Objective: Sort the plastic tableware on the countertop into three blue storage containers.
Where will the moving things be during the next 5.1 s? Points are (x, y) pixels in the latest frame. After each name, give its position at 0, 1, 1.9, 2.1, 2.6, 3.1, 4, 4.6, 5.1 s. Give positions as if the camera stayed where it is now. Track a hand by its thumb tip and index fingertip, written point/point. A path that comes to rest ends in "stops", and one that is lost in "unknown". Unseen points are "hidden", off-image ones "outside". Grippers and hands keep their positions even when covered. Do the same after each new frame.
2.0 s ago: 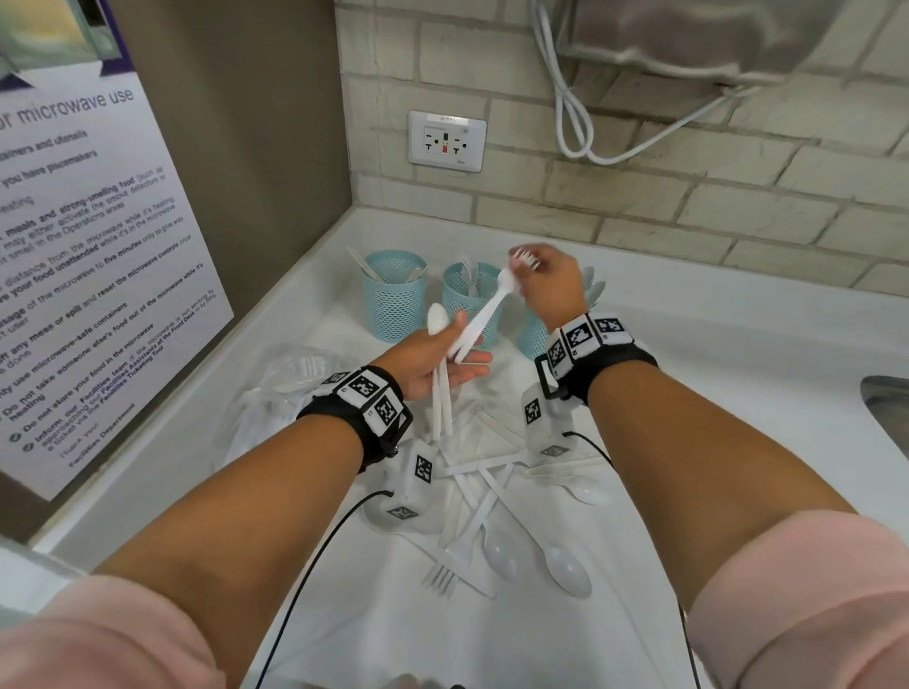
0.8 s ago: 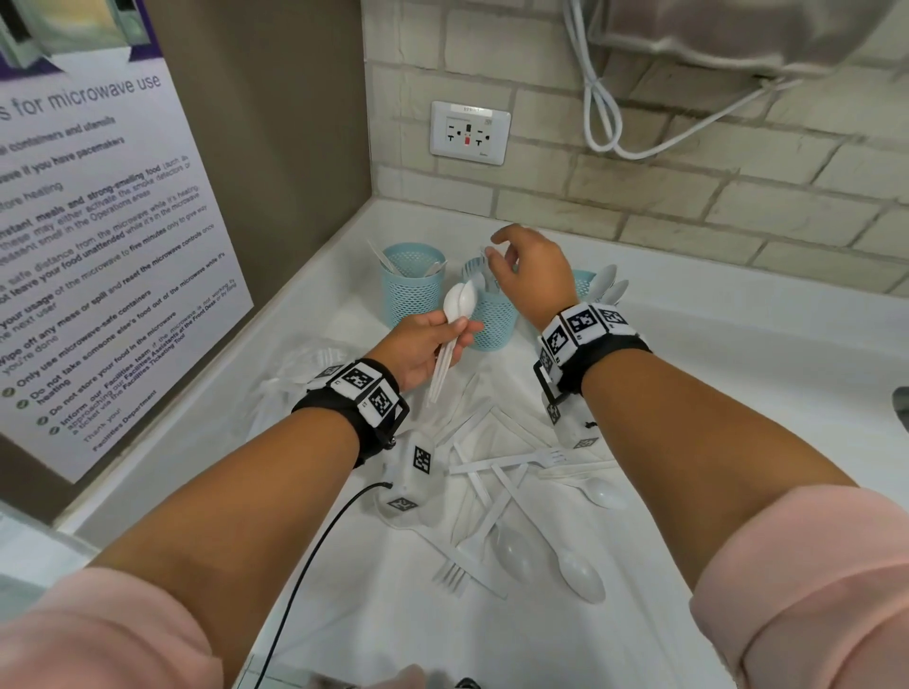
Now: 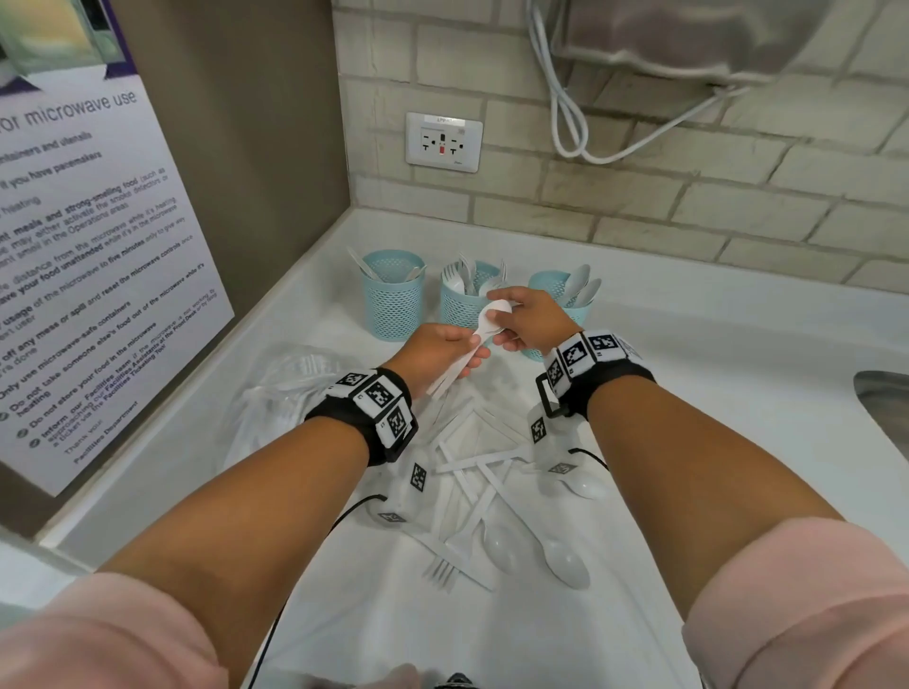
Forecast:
white plastic spoons: (470, 351) (576, 283) (576, 290) (576, 290) (576, 290) hidden hidden hidden hidden
white plastic fork: (490, 459) (490, 459) (490, 459) (490, 459) (490, 459) (490, 459) (493, 461) (491, 406) (484, 350)
white plastic knife: hidden hidden hidden hidden hidden (494, 355) (488, 377) (472, 375) (467, 344)
white plastic knife: hidden hidden hidden hidden hidden hidden (480, 372) (465, 368) (460, 340)
white plastic fork: hidden (409, 355) (447, 403) (452, 402) (450, 397) (452, 354) (471, 361) (460, 357) (454, 315)
white plastic spoon: hidden (419, 445) hidden hidden hidden (436, 401) (456, 416) (441, 408) (434, 385)
left hand: (476, 336)/(481, 338) (411, 371)/(393, 360) (446, 423)/(422, 421) (450, 425)/(422, 419) (455, 416)/(426, 418) (458, 369)/(458, 383) (489, 387)/(488, 381) (476, 382)/(481, 382) (470, 357)/(480, 350)
right hand: (492, 312)/(487, 301) (580, 280)/(573, 275) (505, 427)/(527, 410) (511, 425)/(530, 416) (503, 407)/(522, 409) (496, 360)/(504, 369) (530, 463)/(550, 440) (518, 384)/(526, 383) (512, 302)/(517, 305)

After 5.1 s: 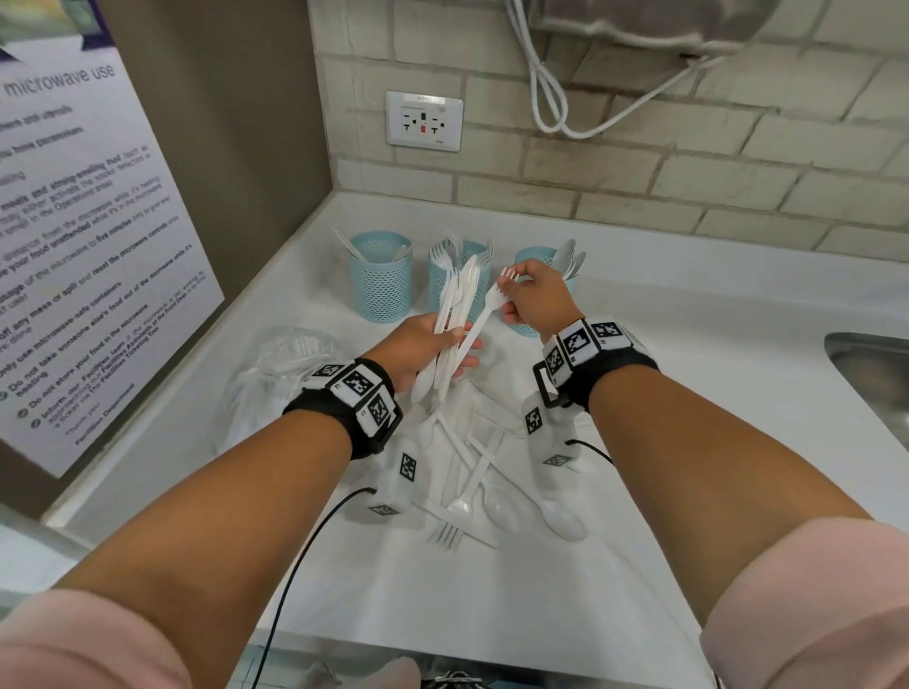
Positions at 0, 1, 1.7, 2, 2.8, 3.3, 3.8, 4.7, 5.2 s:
white plastic fork: (476, 324) (502, 249) (454, 248) hidden hidden hidden hidden hidden hidden
white plastic knife: (459, 320) (441, 313) (433, 303) (433, 300) (459, 305) (457, 312) (479, 294) (451, 297) (415, 280)
white plastic knife: (452, 315) (432, 309) (424, 301) (424, 300) (443, 297) (420, 293) (402, 294) (440, 298) (407, 278)
white plastic fork: (445, 291) (423, 291) (414, 286) (415, 285) (428, 295) (402, 289) (382, 289) (421, 295) (384, 283)
white plastic spoon: (428, 362) (414, 344) (408, 335) (407, 335) (415, 345) (399, 338) (389, 335) (419, 344) (384, 335)
left hand: (462, 331)/(471, 325) (443, 313)/(453, 303) (433, 310)/(445, 294) (435, 307)/(447, 296) (447, 311)/(463, 316) (426, 305)/(439, 306) (409, 301)/(421, 298) (447, 316)/(457, 315) (411, 297)/(420, 301)
right hand: (501, 277)/(506, 279) (550, 201)/(535, 203) (473, 234)/(470, 229) (465, 228)/(468, 214) (475, 249)/(472, 246) (479, 301)/(485, 299) (485, 295)/(474, 305) (448, 302)/(453, 297) (403, 273)/(415, 276)

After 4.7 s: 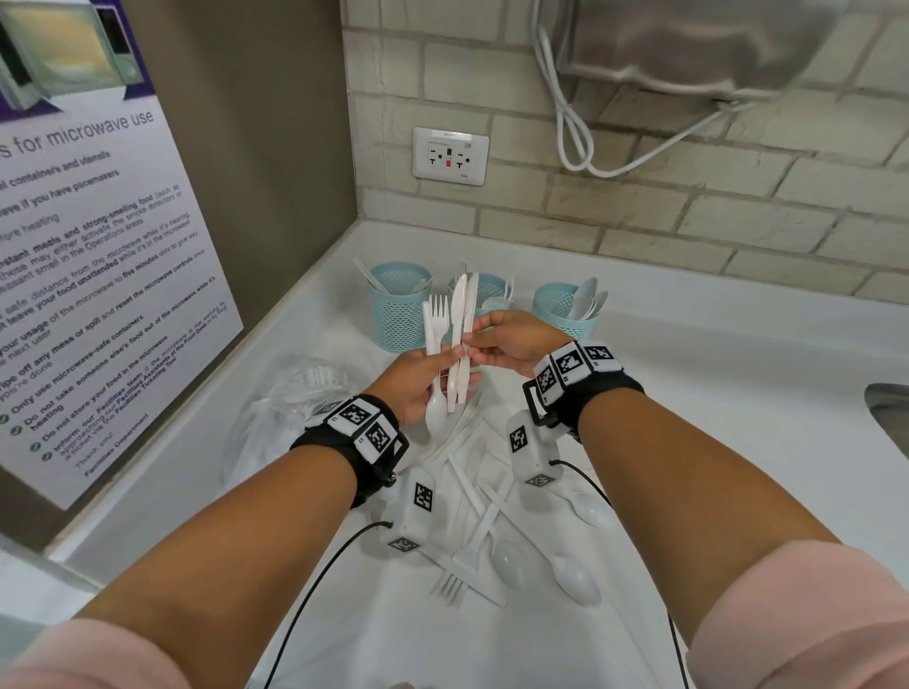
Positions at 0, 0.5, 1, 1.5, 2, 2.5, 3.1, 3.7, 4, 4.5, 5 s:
white plastic knife: (467, 334) (432, 315) (435, 223) (427, 257) (416, 285) hidden hidden hidden hidden hidden hidden
white plastic knife: (456, 334) (424, 313) (429, 223) (424, 260) (413, 285) hidden hidden hidden hidden hidden hidden
white plastic fork: (438, 330) (401, 316) (356, 306) (391, 313) (444, 330) (547, 280) (493, 278) hidden hidden hidden hidden
white plastic spoon: (433, 379) (398, 368) (369, 357) (382, 354) (420, 366) (461, 358) (428, 342) (430, 356) (444, 352) (572, 271) (574, 297)
left hand: (462, 352)/(472, 351) (427, 332)/(436, 336) (363, 296)/(389, 308) (388, 309)/(402, 309) (443, 324)/(455, 328) (460, 310)/(492, 328) (392, 275)/(425, 327) (387, 311)/(409, 312) (395, 324)/(401, 322) (475, 331)/(485, 337) (456, 415)/(441, 396)
right hand: (465, 338)/(470, 334) (421, 307)/(432, 311) (432, 223)/(432, 229) (421, 240)/(421, 228) (447, 291)/(457, 310) (588, 230)/(577, 239) (507, 235)/(504, 247) (480, 291)/(485, 289) (467, 368)/(475, 355) (621, 230)/(616, 241) (572, 286)/(574, 290)

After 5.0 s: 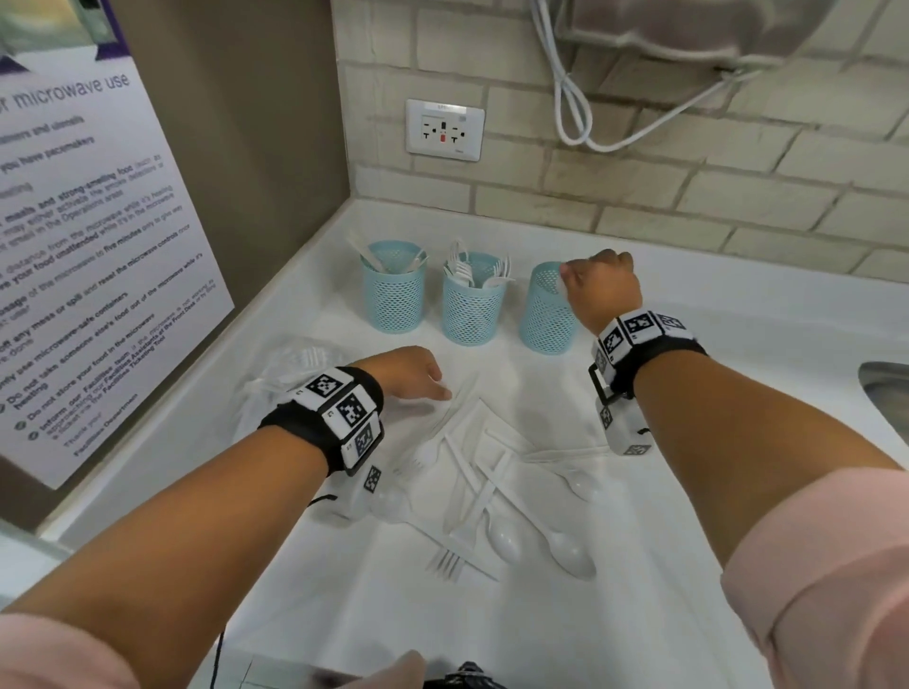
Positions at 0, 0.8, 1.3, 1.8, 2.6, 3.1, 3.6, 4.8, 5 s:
white plastic knives: (476, 426) (476, 426) (498, 417) (522, 401) (485, 372) (473, 371) (459, 363) (434, 359) (420, 331)
white plastic spoon: (423, 527) (423, 527) (452, 472) (477, 425) (466, 362) (461, 357) (426, 336) (407, 310) (364, 287)
left hand: (452, 395)/(436, 376) (412, 537)/(453, 404) (449, 440)/(434, 414) (453, 421)/(444, 408) (472, 378)/(487, 385) (465, 379)/(476, 386) (434, 362)/(439, 361) (412, 355)/(421, 348) (388, 317)/(401, 321)
right hand: (569, 264)/(571, 268) (506, 442)/(530, 418) (506, 410)/(522, 405) (512, 359)/(512, 370) (498, 346)/(497, 343) (490, 338)/(496, 323) (493, 352)/(489, 333) (448, 369)/(447, 374) (446, 344)/(447, 344)

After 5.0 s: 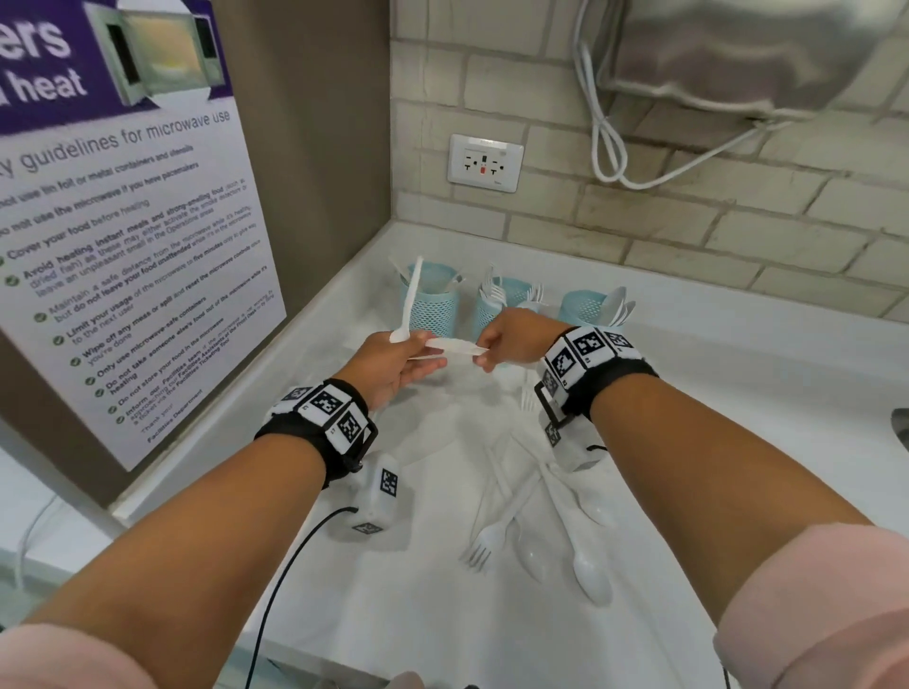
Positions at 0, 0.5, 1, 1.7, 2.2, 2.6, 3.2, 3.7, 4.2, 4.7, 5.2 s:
white plastic knives: (454, 348) (471, 221) (447, 256) (454, 280) stops
white plastic spoon: (409, 304) (387, 286) (382, 272) (430, 326) (560, 315) (642, 264) (621, 291) hidden hidden hidden hidden
white plastic knife: hidden hidden hidden hidden (586, 464) (586, 464) (586, 464) (586, 464) (586, 464) (582, 447) (560, 452)
white plastic fork: hidden hidden hidden hidden (532, 382) (532, 382) (532, 382) (527, 382) (529, 392) (557, 413) hidden
left hand: (426, 333)/(438, 338) (380, 307)/(408, 313) (381, 302)/(389, 300) (428, 320)/(433, 318) (509, 330)/(510, 336) (507, 367)/(509, 370) (507, 383)/(516, 385) (506, 385)/(518, 373) (507, 392)/(541, 384) (551, 407)/(552, 406) (513, 455)/(461, 396)
right hand: (479, 362)/(479, 362) (466, 213)/(462, 219) (440, 245)/(444, 235) (440, 306)/(449, 316) (546, 311)/(550, 315) (640, 253)/(643, 248) (616, 282)/(625, 267) (603, 309)/(595, 318) (598, 473)/(594, 452) (601, 457)/(604, 453) (554, 463)/(580, 478)

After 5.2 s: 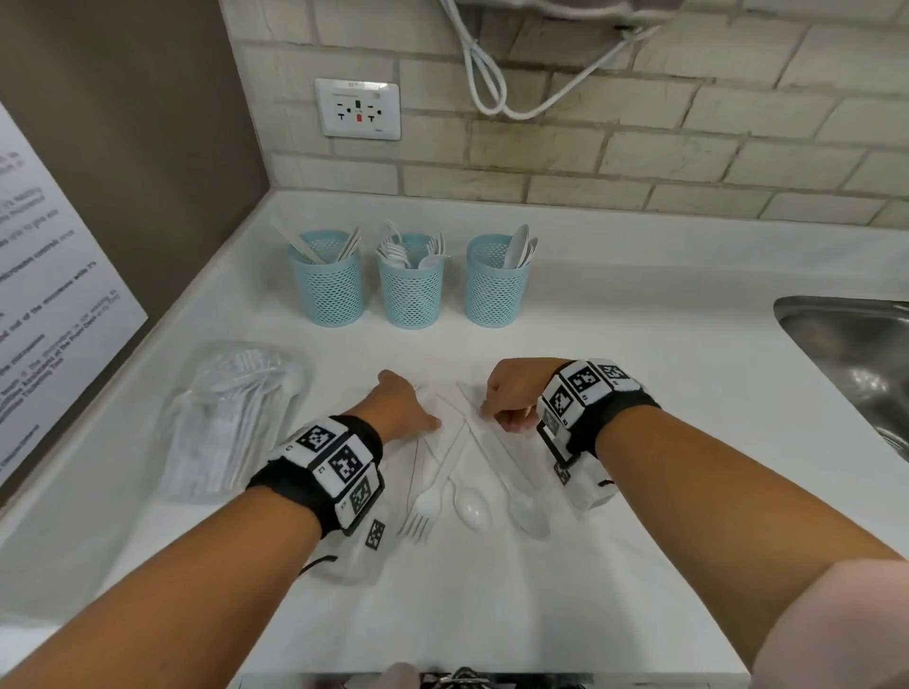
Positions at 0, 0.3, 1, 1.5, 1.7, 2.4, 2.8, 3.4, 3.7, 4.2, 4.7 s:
white plastic fork: (436, 486) (436, 486) (408, 470) stops
white plastic spoon: (460, 490) (460, 490) (422, 447) (393, 415) (399, 416) (390, 421) (388, 427) (370, 424) (375, 415) (358, 422) (361, 430)
white plastic spoon: (511, 493) (511, 493) (474, 447) (445, 405) (433, 400) (418, 384) (413, 379) (409, 377) (391, 361) (383, 364) (385, 373)
white plastic knife: (476, 405) (468, 398) (450, 382) (450, 335) (449, 332) (445, 329) (437, 339) (442, 308) (474, 315) (488, 299) (479, 334)
white plastic fork: hidden hidden hidden (400, 342) (403, 335) (395, 334) (394, 333) (397, 334) (371, 327) (359, 331) (361, 337)
left hand: (441, 416)/(378, 368) (442, 432)/(409, 407) (407, 388)/(392, 390) (414, 342)/(427, 361) (415, 334)/(430, 354) (422, 347)/(429, 354) (427, 358)/(430, 357) (423, 359)/(427, 363) (402, 343)/(408, 344) (393, 348)/(399, 356) (394, 351)/(401, 363)
right hand: (482, 415)/(508, 424) (478, 453)/(508, 433) (457, 404)/(479, 401) (433, 356)/(441, 355) (429, 352)/(441, 352) (428, 344)/(442, 345) (416, 336)/(433, 342) (428, 308)/(431, 316) (462, 303)/(469, 318) (485, 276)/(472, 293) (472, 322)/(462, 328)

